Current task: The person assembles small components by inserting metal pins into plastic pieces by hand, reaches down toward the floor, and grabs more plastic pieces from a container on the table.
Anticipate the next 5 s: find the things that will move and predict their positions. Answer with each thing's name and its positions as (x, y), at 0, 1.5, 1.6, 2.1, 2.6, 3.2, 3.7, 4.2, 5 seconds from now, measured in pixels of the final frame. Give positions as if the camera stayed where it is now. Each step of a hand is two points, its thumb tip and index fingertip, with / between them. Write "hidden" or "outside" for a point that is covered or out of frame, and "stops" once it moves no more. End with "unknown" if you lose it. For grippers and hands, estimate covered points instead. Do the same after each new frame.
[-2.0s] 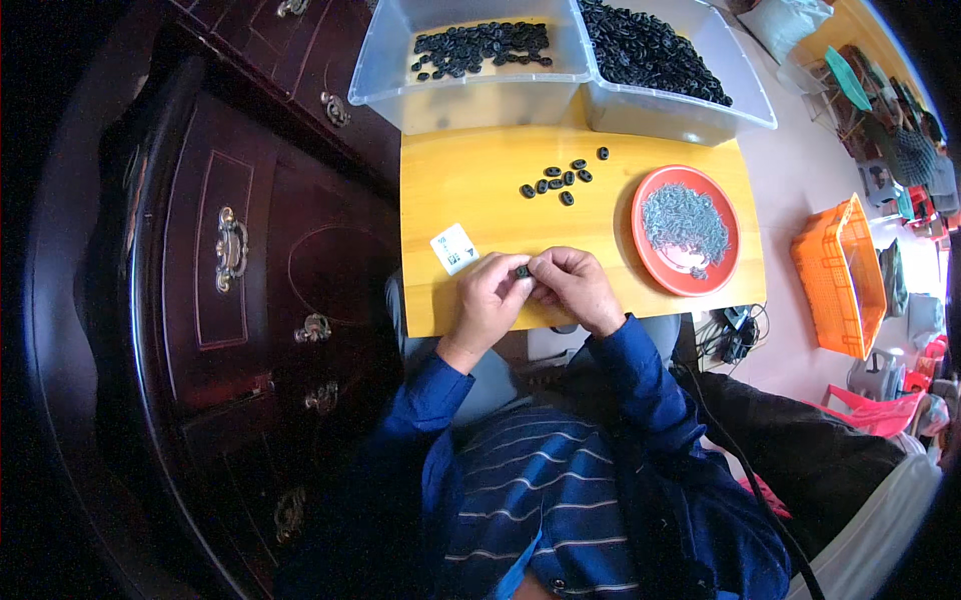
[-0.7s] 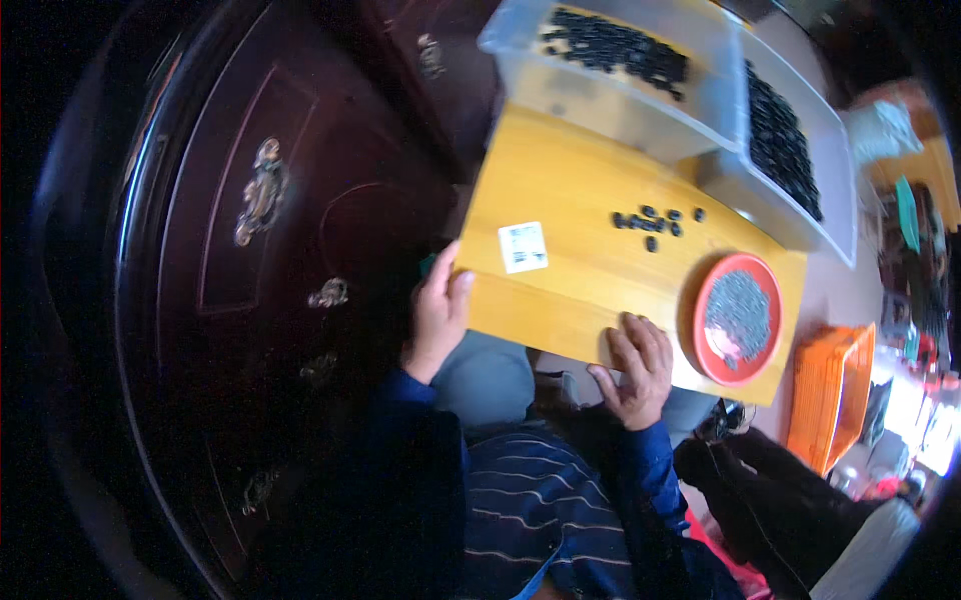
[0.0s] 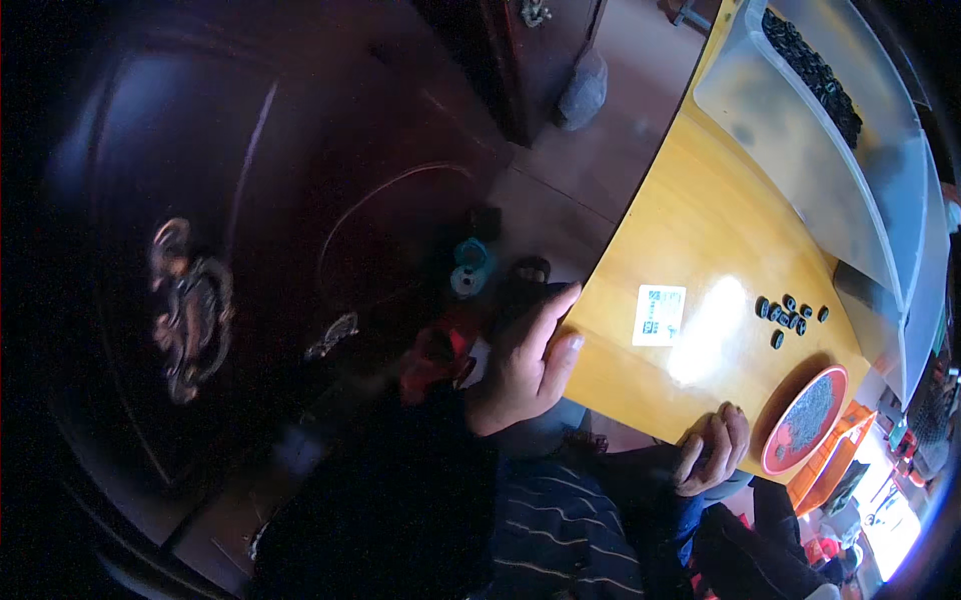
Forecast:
left hand: (577, 335)/(578, 290) (516, 198)/(508, 183) (521, 161)/(515, 151) (537, 159)/(533, 162) (535, 160)/(530, 166) (541, 182)/(524, 160) (528, 157)/(517, 148) (534, 151)/(528, 149) (529, 145)/(524, 151)
right hand: (698, 436)/(718, 418) (694, 466)/(715, 451) (697, 466)/(717, 451) (698, 465)/(718, 451) (691, 469)/(711, 453) (691, 481)/(710, 464) (690, 486)/(709, 468) stops

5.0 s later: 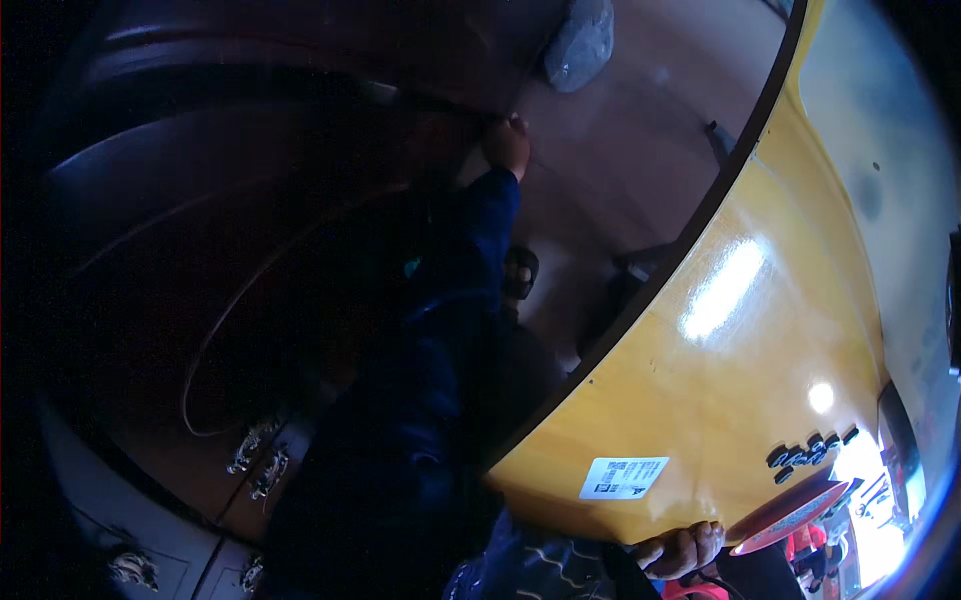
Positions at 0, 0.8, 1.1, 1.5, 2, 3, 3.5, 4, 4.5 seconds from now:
left hand: (521, 115)/(516, 121) (532, 120)/(530, 118) (542, 128)/(534, 127) (553, 159)/(542, 160) (493, 187)/(515, 181) (504, 343)/(514, 336) (444, 349)/(454, 338) (417, 483)/(427, 470) (550, 539)/(547, 530)
right hand: (649, 558)/(674, 541) (654, 540)/(680, 525) (666, 529)/(693, 517) (684, 521)/(706, 506) (645, 551)/(647, 550) (719, 480)/(724, 445) (676, 499)/(686, 465) outside unknown

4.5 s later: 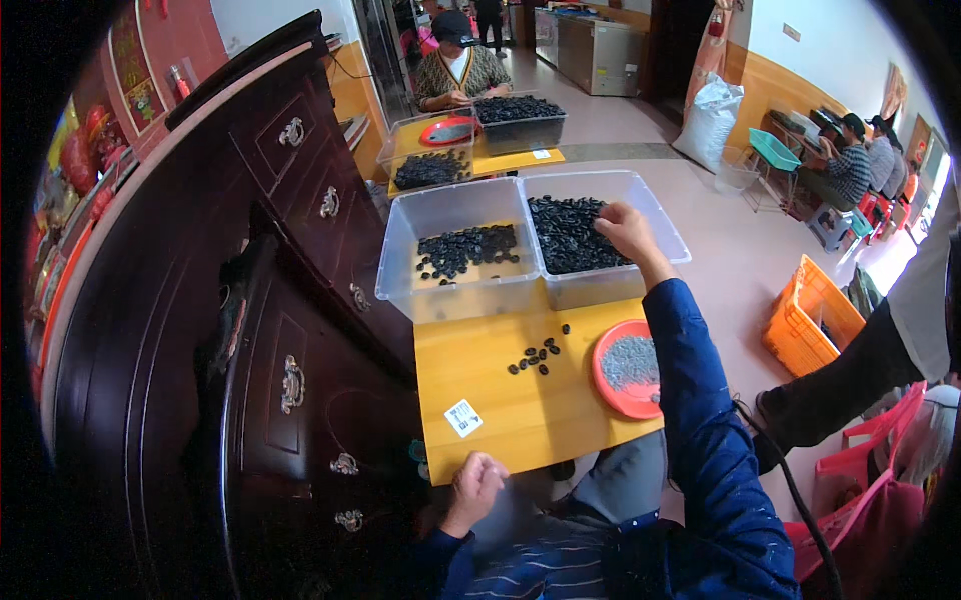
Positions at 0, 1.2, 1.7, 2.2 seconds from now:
handful of black plastic pieces: hidden hidden (605, 257) (607, 208)
left hand: (495, 467)/(495, 470) (547, 458)/(547, 462) stops
right hand: (597, 224)/(601, 218) (586, 273)/(599, 272) (599, 263)/(605, 259) (604, 212)/(606, 214)

